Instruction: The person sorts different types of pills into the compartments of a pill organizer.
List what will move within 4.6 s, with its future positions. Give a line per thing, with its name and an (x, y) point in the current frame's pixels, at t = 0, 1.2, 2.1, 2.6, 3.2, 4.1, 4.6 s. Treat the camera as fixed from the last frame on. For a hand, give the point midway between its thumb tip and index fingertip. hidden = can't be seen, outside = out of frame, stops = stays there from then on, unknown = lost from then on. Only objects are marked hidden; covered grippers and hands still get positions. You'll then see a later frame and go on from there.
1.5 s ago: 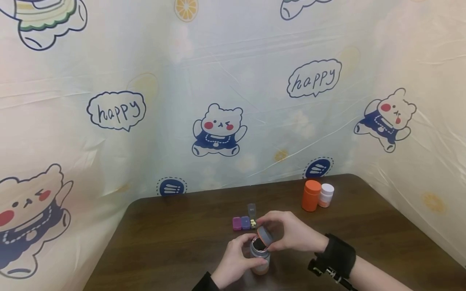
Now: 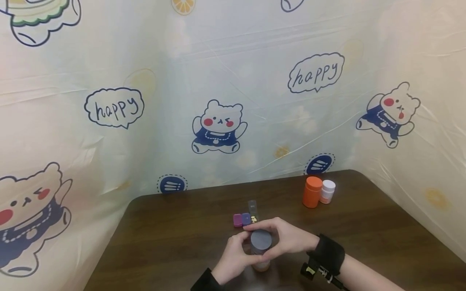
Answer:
right hand: (252, 243) (254, 234) (267, 237) (250, 238) (261, 239) stops

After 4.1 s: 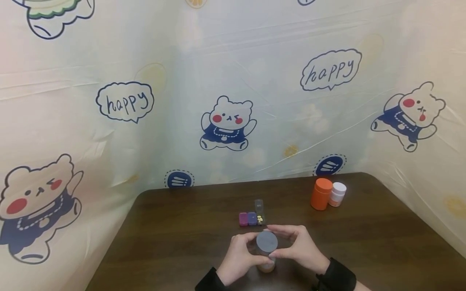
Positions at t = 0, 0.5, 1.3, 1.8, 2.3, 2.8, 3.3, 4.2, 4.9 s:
translucent gray pill bottle with label: (267, 259) (267, 260) (267, 260) (283, 235) (297, 203) (298, 199) stops
gray bottle cap: (267, 242) (267, 242) (267, 242) (285, 219) (300, 190) (301, 186) stops
left hand: (270, 250) (270, 251) (266, 254) (259, 251) (249, 224) stops
right hand: (268, 240) (268, 241) (263, 243) (280, 221) (296, 190) (298, 185) (281, 183) (253, 203) (256, 228)

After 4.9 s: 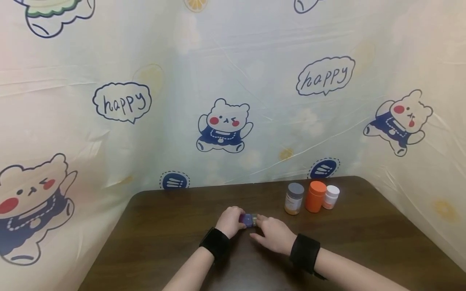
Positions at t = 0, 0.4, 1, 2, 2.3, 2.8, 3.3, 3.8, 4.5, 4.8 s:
right hand: (251, 230) (252, 235) (247, 226) (245, 224) (245, 224) (245, 226) (245, 226) (244, 220) (245, 210) (245, 205)

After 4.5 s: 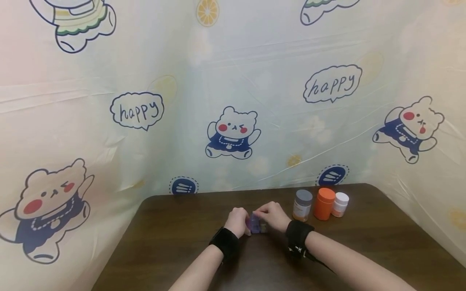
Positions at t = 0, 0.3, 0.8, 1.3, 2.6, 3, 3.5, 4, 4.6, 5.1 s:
orange pill bottle: (323, 207) (323, 207) (323, 207) (323, 207) (323, 209) (323, 208) (320, 212) (283, 244) (265, 260) (266, 260)
orange bottle cap: (327, 194) (327, 194) (327, 194) (327, 194) (325, 195) (327, 195) (323, 198) (286, 228) (266, 243) (266, 243)
left hand: (250, 231) (250, 231) (250, 231) (250, 230) (238, 233) (237, 233) (238, 231) (243, 235) (257, 250) (268, 254)
right hand: (252, 216) (253, 211) (253, 210) (254, 210) (320, 196) (322, 197) (317, 199) (278, 231) (258, 248) (259, 240)

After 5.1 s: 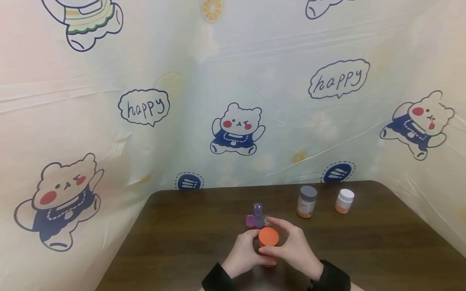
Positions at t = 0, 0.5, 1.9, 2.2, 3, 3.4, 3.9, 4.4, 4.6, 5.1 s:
right hand: (262, 234) (264, 235) (261, 232) (273, 231) (258, 237) (266, 233) (266, 237) (257, 235) (263, 234) (265, 238)

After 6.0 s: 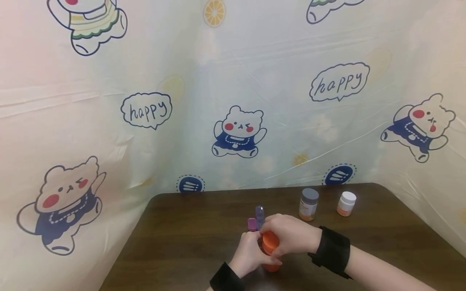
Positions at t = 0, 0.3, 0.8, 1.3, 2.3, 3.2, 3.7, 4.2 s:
orange pill bottle: (272, 259) (271, 258) (273, 254) stops
orange bottle cap: (271, 240) (271, 238) (291, 225) (311, 240) (313, 252) stops
left hand: (277, 249) (277, 251) (277, 253) (277, 253) (276, 252) (277, 251) (277, 248) (258, 235)
right hand: (265, 250) (265, 250) (283, 231) (306, 240) (310, 254) (269, 250) stops

